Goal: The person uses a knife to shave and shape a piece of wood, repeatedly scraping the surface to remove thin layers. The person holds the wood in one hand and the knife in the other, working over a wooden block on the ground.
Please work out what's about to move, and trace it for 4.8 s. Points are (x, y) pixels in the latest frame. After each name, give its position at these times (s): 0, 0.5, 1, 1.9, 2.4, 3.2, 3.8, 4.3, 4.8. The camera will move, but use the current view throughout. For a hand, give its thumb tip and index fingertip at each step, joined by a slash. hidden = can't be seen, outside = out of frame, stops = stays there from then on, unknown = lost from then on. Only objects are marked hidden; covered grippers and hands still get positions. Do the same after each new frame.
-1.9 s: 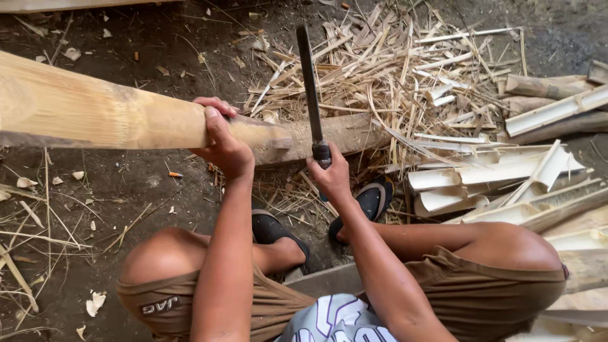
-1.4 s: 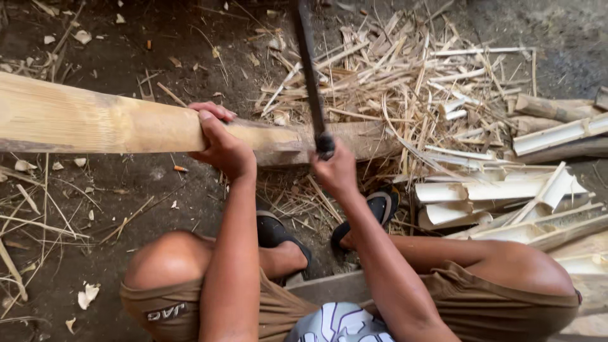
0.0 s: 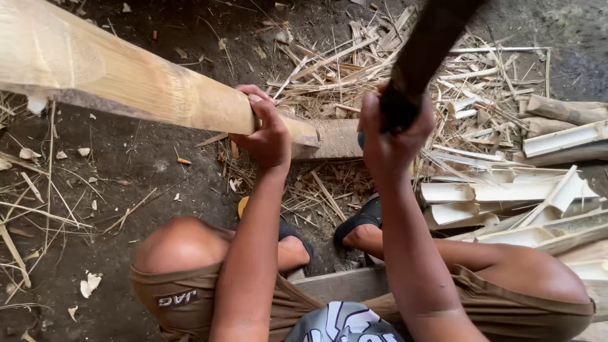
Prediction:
machete knife with dark handle: (423, 52) (337, 73) (329, 120) (332, 120) (338, 120) stops
smooth yellowish bamboo slat: (176, 95) (179, 94) (181, 87) (209, 71) (433, 69) (597, 163) outside stops
weathered grey-green split bamboo piece: (575, 238) (575, 238) (575, 238) (575, 238) (575, 238) (575, 238) (607, 257) (592, 233) (555, 125)
left hand: (261, 99)/(253, 91) (264, 101)/(236, 91) (265, 92)/(256, 82) (284, 108)/(281, 97) (418, 131)/(412, 120) (531, 185)/(522, 178) (522, 248)/(514, 237) (541, 241)/(534, 237) (482, 155)/(475, 134)
right hand: (366, 115)/(371, 116) (333, 138)/(336, 136) (328, 169)/(333, 163) (324, 171)/(342, 139) (403, 131)/(413, 133) (535, 173)/(534, 194) (542, 240)/(550, 239) (559, 238)/(546, 254) (474, 194)/(473, 164)

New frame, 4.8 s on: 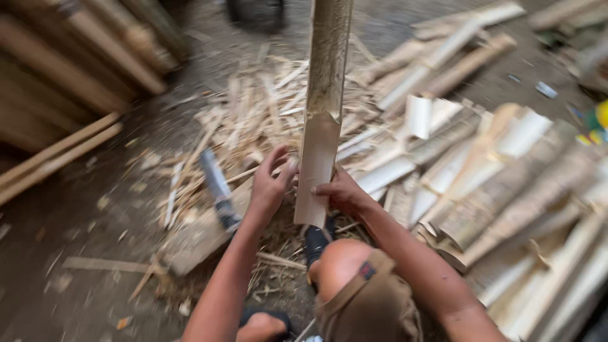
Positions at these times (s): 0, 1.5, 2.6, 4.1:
machete knife with dark handle: (219, 190) (119, 221) (102, 215) (203, 222)
weathered grey-green split bamboo piece: (325, 105) outside outside outside
left hand: (293, 165)/(286, 148) outside (2, 327)/outside outside
right hand: (315, 194)/(302, 170) (182, 295)/(176, 266) (161, 316)/(165, 290) (240, 252)/(238, 237)

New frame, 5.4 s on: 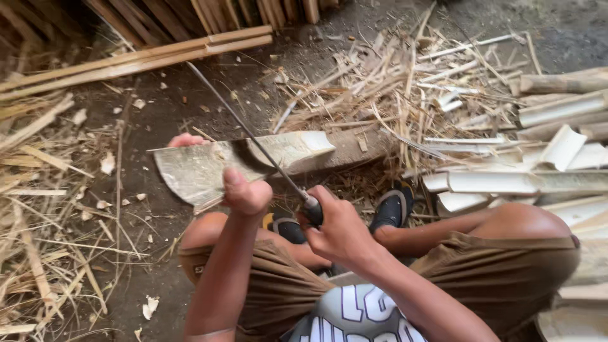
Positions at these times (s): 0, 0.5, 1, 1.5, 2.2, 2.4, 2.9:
machete knife with dark handle: (261, 149) (256, 142) (264, 142) (272, 139) (295, 137) (304, 144) (298, 135)
weathered grey-green split bamboo piece: (242, 163) (249, 170) (242, 161) (241, 159) (232, 153) (228, 153) (229, 142)
left hand: (265, 179)/(221, 154) (276, 185)/(231, 157) (239, 172)/(181, 152) (243, 163)/(189, 136) (233, 158)/(161, 146) (228, 150)/(154, 141) (213, 137)/(158, 124)
right hand: (304, 224)/(309, 203) (307, 221)/(311, 195) (308, 211)/(311, 189) (314, 209)/(318, 191) (319, 190)/(324, 182) (319, 190)/(322, 184) (318, 180)/(320, 169)

